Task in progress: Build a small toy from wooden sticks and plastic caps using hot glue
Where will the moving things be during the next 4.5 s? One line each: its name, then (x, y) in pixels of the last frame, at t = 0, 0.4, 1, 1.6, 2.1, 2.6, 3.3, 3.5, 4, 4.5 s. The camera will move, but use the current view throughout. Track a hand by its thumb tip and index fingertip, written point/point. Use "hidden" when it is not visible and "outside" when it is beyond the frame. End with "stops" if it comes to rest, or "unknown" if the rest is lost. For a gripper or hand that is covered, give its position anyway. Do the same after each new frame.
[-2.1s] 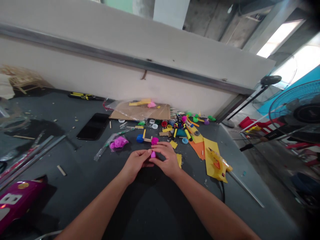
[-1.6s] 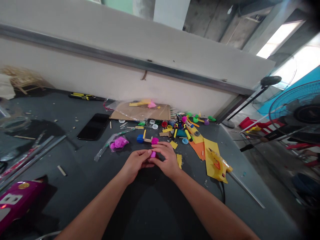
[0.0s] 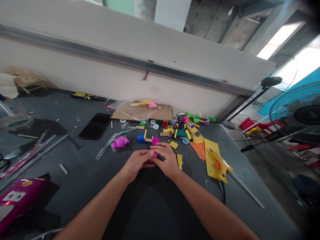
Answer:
right hand: (151, 157)/(149, 151) (152, 156)/(150, 152) (152, 157)/(151, 149) (155, 155)/(153, 152) (155, 155)/(153, 152) (154, 156)/(153, 149) (155, 154)/(154, 150) stops

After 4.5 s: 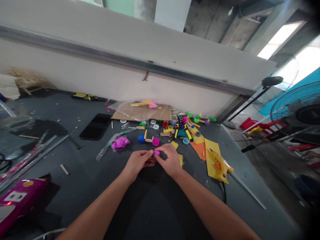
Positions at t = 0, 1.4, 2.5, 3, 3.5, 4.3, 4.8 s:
right hand: (156, 154)/(155, 151) (152, 157)/(151, 152) (155, 154)/(153, 151) (153, 156)/(151, 151) (154, 158)/(153, 152) (152, 160)/(152, 152) (153, 156)/(153, 150)

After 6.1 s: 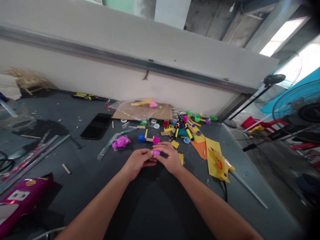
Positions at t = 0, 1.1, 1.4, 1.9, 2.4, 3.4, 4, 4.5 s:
left hand: (156, 153)/(156, 155) (156, 152)/(155, 148) (156, 151)/(155, 147) (154, 149)/(154, 149) (153, 148)/(154, 149) (155, 151)/(156, 152) (157, 151)/(158, 153) (157, 152)/(157, 155)

